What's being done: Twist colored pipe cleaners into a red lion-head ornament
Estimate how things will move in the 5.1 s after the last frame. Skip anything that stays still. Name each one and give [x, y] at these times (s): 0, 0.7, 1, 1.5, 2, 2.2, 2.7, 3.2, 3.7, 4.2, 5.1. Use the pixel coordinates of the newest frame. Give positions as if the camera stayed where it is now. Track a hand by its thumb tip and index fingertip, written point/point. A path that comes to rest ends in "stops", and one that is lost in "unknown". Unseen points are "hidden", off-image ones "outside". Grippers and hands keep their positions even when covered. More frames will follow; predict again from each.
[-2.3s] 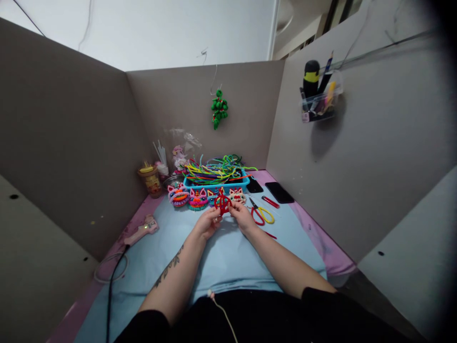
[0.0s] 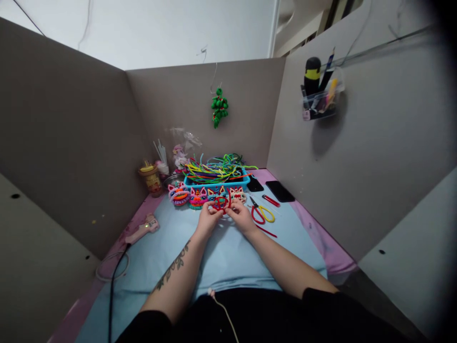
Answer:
right hand: [226, 209]/[227, 212] [242, 197]/[244, 194] [235, 204]/[234, 198] [235, 203]/[235, 201] [237, 205]/[234, 202] [235, 207]/[231, 203] [234, 209]/[232, 207] [234, 206]/[234, 207] [227, 213]/[227, 215] [229, 213]/[225, 206] [226, 217]/[220, 216]

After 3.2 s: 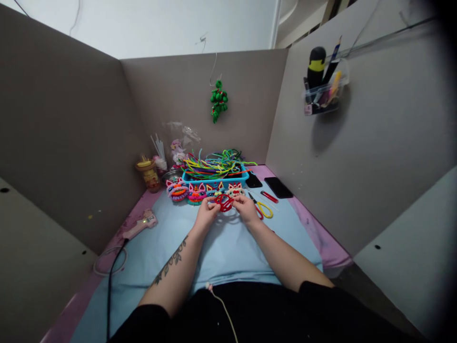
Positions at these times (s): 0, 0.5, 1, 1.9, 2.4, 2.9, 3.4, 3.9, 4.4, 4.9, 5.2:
right hand: [232, 202]/[233, 203] [225, 209]/[225, 211] [227, 209]/[223, 202] [225, 212]/[218, 212] [221, 223]/[213, 225] [223, 209]/[221, 204] [227, 205]/[225, 205] [225, 206]/[224, 207] stops

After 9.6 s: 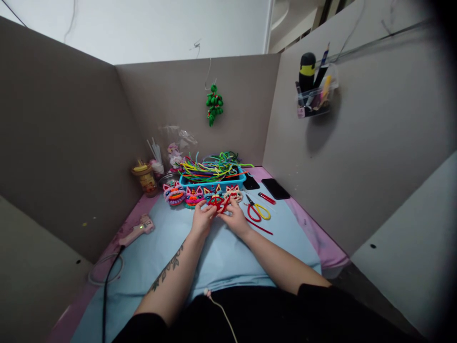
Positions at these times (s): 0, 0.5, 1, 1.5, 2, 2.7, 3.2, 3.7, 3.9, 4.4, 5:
right hand: [218, 214]/[218, 212] [225, 206]/[226, 206] [222, 210]/[223, 212] [221, 211]/[223, 214] [222, 209]/[223, 210] [222, 210]/[222, 210] [225, 207]/[226, 209] [224, 206]/[225, 209] [226, 203]/[224, 204] [224, 206]/[225, 208] [224, 206]/[225, 206]

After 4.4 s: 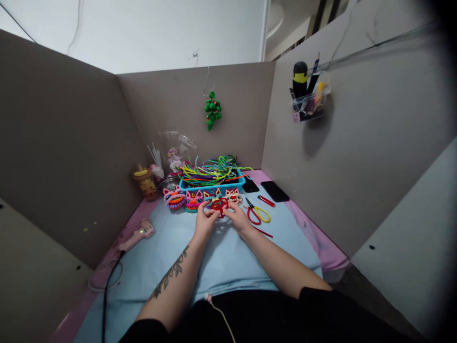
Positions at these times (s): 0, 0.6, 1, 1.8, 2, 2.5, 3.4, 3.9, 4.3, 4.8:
red pipe-cleaner ornament frame: [220, 207] [219, 207] [220, 205] [220, 206] [220, 207] [219, 209] [224, 215] [220, 210] stops
right hand: [223, 209]/[225, 211] [224, 210]/[224, 210] [223, 211]/[222, 211] [224, 209]/[223, 213] [223, 209]/[222, 211] [228, 205]/[227, 207] [233, 205]/[228, 203] [231, 208]/[227, 205] [231, 208]/[227, 207] [225, 212]/[224, 211]

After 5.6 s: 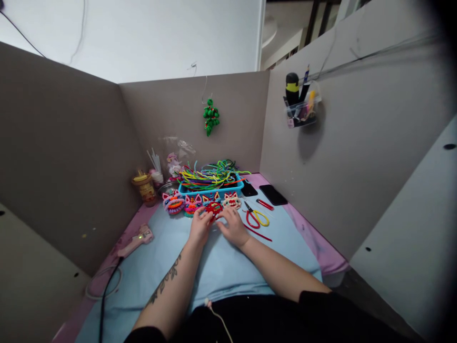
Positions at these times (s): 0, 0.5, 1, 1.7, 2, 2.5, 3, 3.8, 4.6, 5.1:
left hand: [214, 213]/[206, 209] [214, 213]/[208, 210] [212, 213]/[205, 210] [220, 216]/[211, 210] [219, 216]/[211, 209] [221, 218]/[212, 209] [216, 214]/[207, 209] [220, 216]/[209, 209] [219, 213]/[212, 208] [216, 213]/[207, 208]
right hand: [219, 222]/[217, 217] [215, 223]/[212, 224] [217, 227]/[213, 223] [225, 214]/[222, 215] [223, 216]/[220, 216] [225, 216]/[222, 219] [221, 223]/[219, 220] [221, 216]/[224, 216] [224, 211]/[227, 218] [242, 197]/[245, 195]

